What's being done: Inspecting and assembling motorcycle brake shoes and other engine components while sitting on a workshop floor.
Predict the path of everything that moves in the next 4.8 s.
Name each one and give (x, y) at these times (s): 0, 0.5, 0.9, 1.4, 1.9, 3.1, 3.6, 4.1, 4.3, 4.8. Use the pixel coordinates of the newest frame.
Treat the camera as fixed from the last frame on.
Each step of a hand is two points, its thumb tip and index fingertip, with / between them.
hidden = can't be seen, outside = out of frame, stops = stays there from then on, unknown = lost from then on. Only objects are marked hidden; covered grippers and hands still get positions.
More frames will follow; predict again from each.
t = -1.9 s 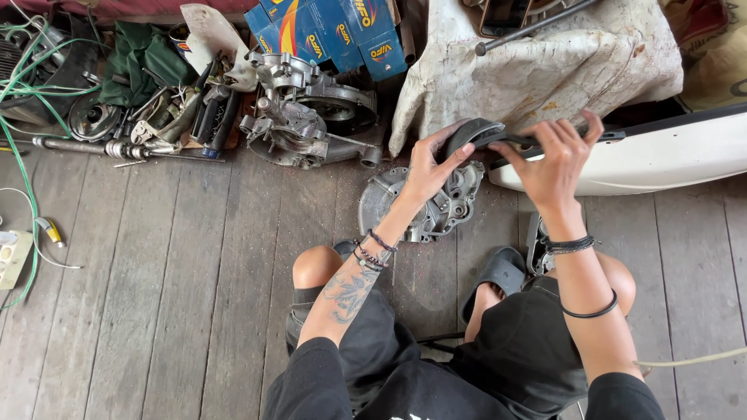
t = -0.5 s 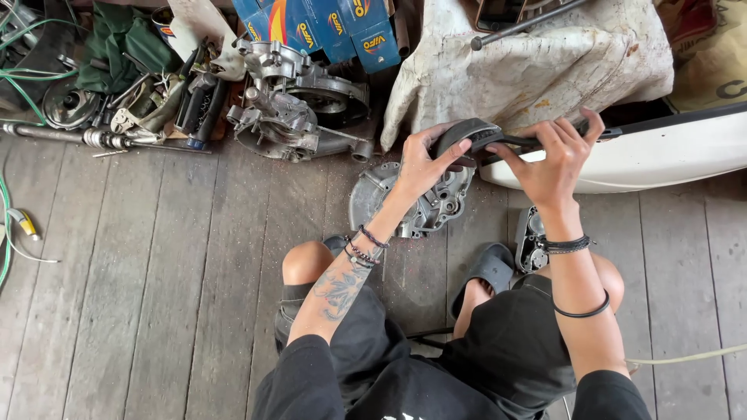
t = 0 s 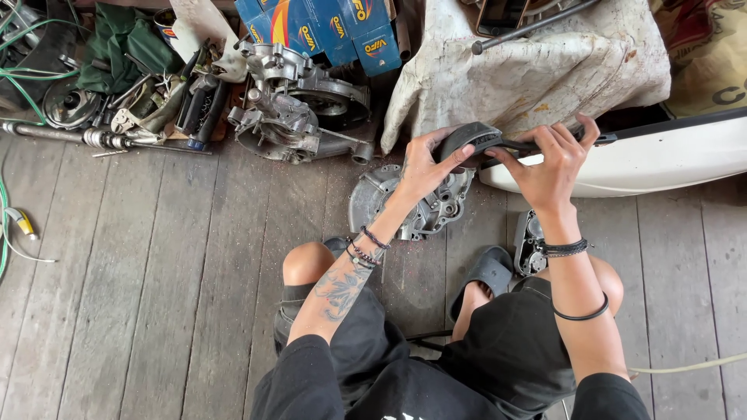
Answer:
curved metal brake shoe: (469, 136) (464, 131) (463, 131) (456, 131) (450, 156) (440, 152) (431, 146) (422, 143) (417, 141) (430, 142)
long black hand tool: (539, 144) (559, 140) (550, 141) (546, 138) (475, 171) (459, 200) (456, 208) (458, 216) (455, 213) (455, 197)
left hand: (471, 144)/(465, 128) (464, 145)/(467, 124) (462, 147)/(463, 130) (446, 123)/(459, 125) (449, 125)/(452, 159) (438, 128)/(447, 132) (431, 117)/(443, 122) (422, 113)/(433, 122) (415, 112)/(432, 125) (436, 113)/(448, 129)
right hand: (485, 147)/(522, 143) (505, 132)/(542, 140) (499, 137)/(537, 143) (506, 137)/(537, 134) (475, 147)/(463, 168) (456, 155)/(446, 192) (447, 164)/(442, 204) (438, 173)/(447, 215) (434, 173)/(446, 214) (450, 156)/(447, 195)

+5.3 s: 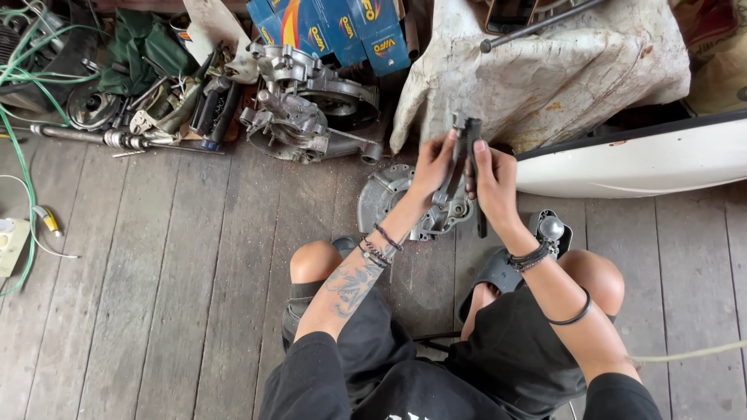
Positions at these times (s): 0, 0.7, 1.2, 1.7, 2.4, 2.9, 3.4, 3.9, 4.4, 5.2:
curved metal brake shoe: (456, 157) (455, 123) (461, 135) (462, 136) (459, 134) (425, 96) (438, 107) (450, 133) (441, 131) (442, 136)
long black hand tool: (476, 181) (532, 136) (522, 146) (529, 138) (497, 156) (499, 138) (498, 150) (496, 160) (471, 165) (474, 165)
left hand: (465, 133)/(473, 162) (452, 117)/(449, 117) (472, 135)/(465, 134) (472, 141)/(467, 134) (469, 146)/(461, 128) (427, 100)/(423, 81) (434, 113)/(427, 100) (441, 120)/(453, 117) (411, 112)/(448, 106) (427, 118)/(459, 112)
right hand: (481, 141)/(469, 177) (491, 130)/(501, 122) (474, 150)/(488, 144) (483, 141)/(495, 136) (452, 172)/(467, 166) (494, 139)/(493, 139) (476, 149)/(486, 144) (469, 160)/(478, 153) (449, 168)/(459, 167) (456, 160)/(462, 164)

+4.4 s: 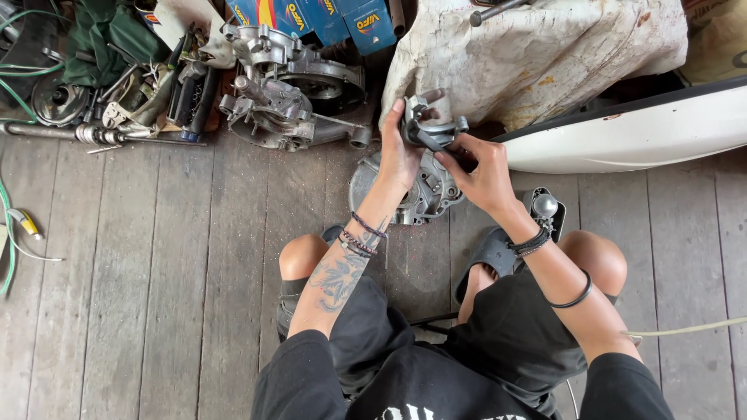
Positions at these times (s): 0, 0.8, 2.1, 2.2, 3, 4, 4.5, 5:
curved metal brake shoe: (430, 119) (431, 123) (439, 122) (441, 111) (439, 127) (450, 144) (439, 142) (419, 121)
long black hand tool: (462, 153) (465, 153) (493, 121) (506, 118) (494, 138) (494, 139) (491, 130) (499, 138)
left hand: (398, 100)/(436, 92) (415, 106)/(448, 98) (405, 108)/(438, 89) (402, 110)/(447, 104) (429, 128)/(456, 89) (449, 133)/(474, 111) (434, 123)/(468, 115) (409, 112)/(438, 90)
right hand: (440, 157)/(450, 156) (446, 149)/(453, 152) (470, 130)/(478, 132) (475, 120)/(487, 129) (472, 131)/(486, 131) (475, 148)/(481, 134) (470, 139)/(482, 128) (471, 134)/(486, 131)

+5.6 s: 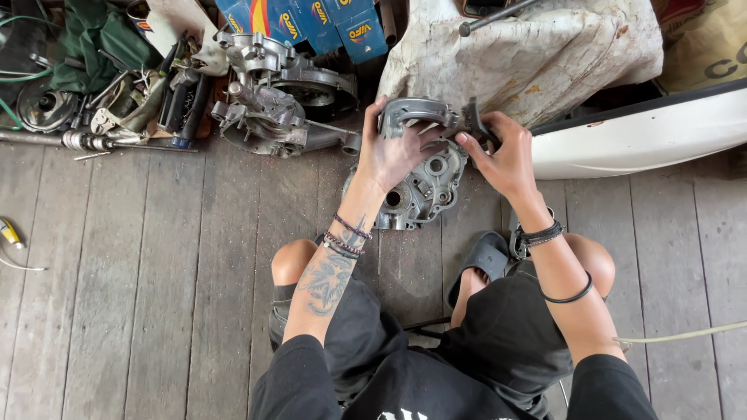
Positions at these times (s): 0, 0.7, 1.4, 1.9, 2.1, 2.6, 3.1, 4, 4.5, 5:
curved metal brake shoe: (411, 111) (446, 156) (432, 141) (418, 131) (420, 136) (416, 136) (421, 112) (438, 138) (427, 155) (425, 153)
long black hand tool: (481, 128) (493, 131) (487, 144) (467, 167) (473, 173) (469, 174) (494, 138) (464, 152) stops
left hand: (382, 96)/(427, 104) (450, 140)/(449, 132) (429, 130)/(437, 113) (410, 113)/(420, 107) (419, 113)/(431, 113) (410, 111)/(426, 118) (425, 120)/(432, 100) (433, 132)/(432, 136) (423, 144)/(424, 148) (424, 141)/(425, 144)
right hand: (460, 134)/(474, 131) (468, 127)/(480, 121) (463, 138)/(475, 133) (444, 166)/(450, 163) (452, 178)/(457, 177) (446, 181)/(452, 177) (479, 141)/(490, 139) (458, 146)/(465, 173) (453, 145)/(457, 173) (452, 146)/(458, 174)

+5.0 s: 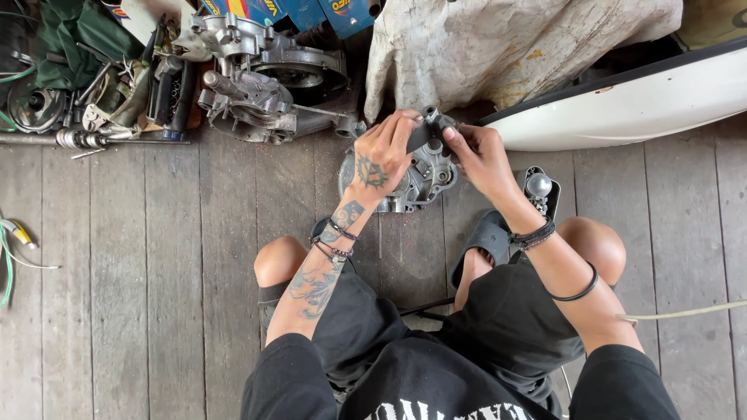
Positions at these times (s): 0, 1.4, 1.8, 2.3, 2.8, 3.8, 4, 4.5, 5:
curved metal brake shoe: (419, 133) (416, 137) (414, 137) (413, 120) (403, 135) (416, 128) (408, 120) (384, 137) (406, 128)
long black hand tool: (458, 135) (459, 131) (466, 118) (483, 111) (476, 121) (472, 120) (467, 121) (447, 120) (482, 103)
left hand: (417, 120)/(418, 124) (414, 133)/(416, 129) (414, 132)/(417, 126) (427, 115)/(435, 99) (423, 112)/(430, 105) (442, 133)/(434, 117) (435, 124)/(426, 110) (393, 96)/(393, 89) (391, 82)/(377, 62)
right hand: (448, 124)/(456, 154) (447, 122)/(461, 155) (456, 108)/(467, 143) (486, 101)/(478, 121) (450, 137)/(467, 113) (463, 111)/(463, 134) (457, 115)/(459, 138) (459, 120)/(442, 127) (451, 100)/(463, 124)

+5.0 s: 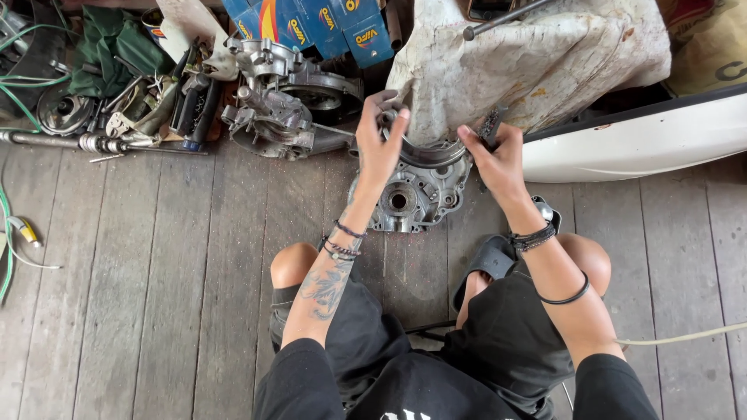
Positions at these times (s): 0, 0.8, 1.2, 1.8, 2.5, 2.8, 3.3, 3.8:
curved metal brake shoe: (418, 153) (438, 142) (438, 145) (434, 145) (432, 144) (437, 148) (435, 149) (423, 136)
left hand: (407, 112)/(395, 93) (453, 152)/(430, 140) (453, 154)/(428, 146) (448, 156)/(425, 143) (445, 150)/(425, 147) (450, 155)/(425, 151) (449, 160)/(422, 151) (434, 138)/(430, 149)
right hand: (461, 130)/(470, 152) (474, 129)/(476, 138) (468, 135)/(473, 148) (469, 137)/(477, 151) (471, 132)/(479, 148) (477, 131)/(482, 148) (470, 141)/(478, 151) (476, 129)/(477, 144)

